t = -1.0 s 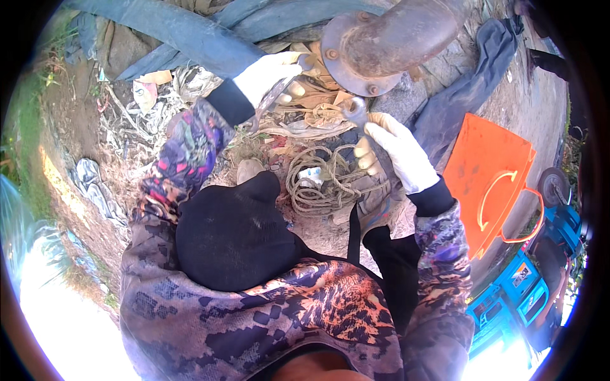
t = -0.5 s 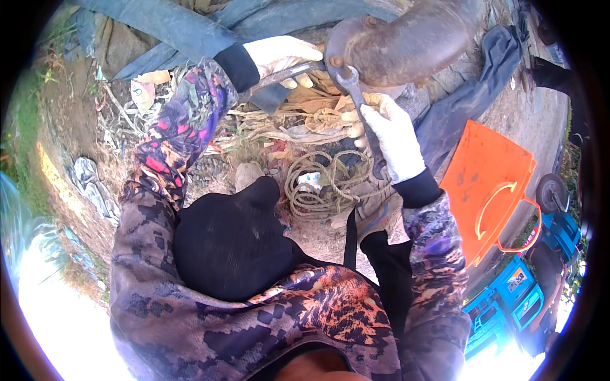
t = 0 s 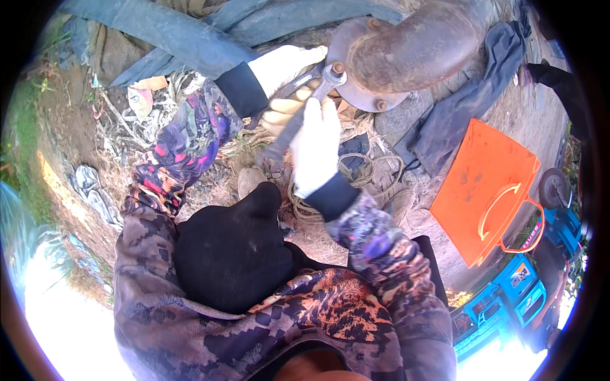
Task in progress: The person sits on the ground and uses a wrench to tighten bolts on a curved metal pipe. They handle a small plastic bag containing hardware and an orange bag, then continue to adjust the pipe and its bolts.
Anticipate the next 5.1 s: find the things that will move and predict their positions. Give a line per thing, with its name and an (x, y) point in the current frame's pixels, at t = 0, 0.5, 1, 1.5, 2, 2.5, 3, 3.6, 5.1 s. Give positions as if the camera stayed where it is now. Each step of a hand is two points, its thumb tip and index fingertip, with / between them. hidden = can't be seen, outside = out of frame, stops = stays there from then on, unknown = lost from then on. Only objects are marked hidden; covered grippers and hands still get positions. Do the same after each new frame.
large dark open-ended wrench: (299, 116) (367, 129) (368, 123) (310, 117) (374, 121) (309, 119) (372, 122) (349, 125) (365, 126)
slim steel wrench: (286, 90) (287, 84) (288, 83) (289, 92) (289, 81) (289, 91) (292, 87) (291, 90) (289, 76)
left hand: (327, 58)/(318, 84) (330, 56)/(327, 71) (336, 57)/(335, 74) (337, 56)/(334, 73) (333, 54)/(331, 69) (334, 56)/(332, 73) (336, 55)/(336, 66) (335, 55)/(333, 69) (324, 61)/(327, 67)
right hand: (321, 100)/(308, 93) (360, 114)/(353, 108) (359, 101)/(348, 107) (321, 110)/(305, 107) (362, 99)/(354, 111) (325, 96)/(309, 94) (365, 104)/(355, 108) (347, 100)/(334, 109) (358, 107)/(344, 108)

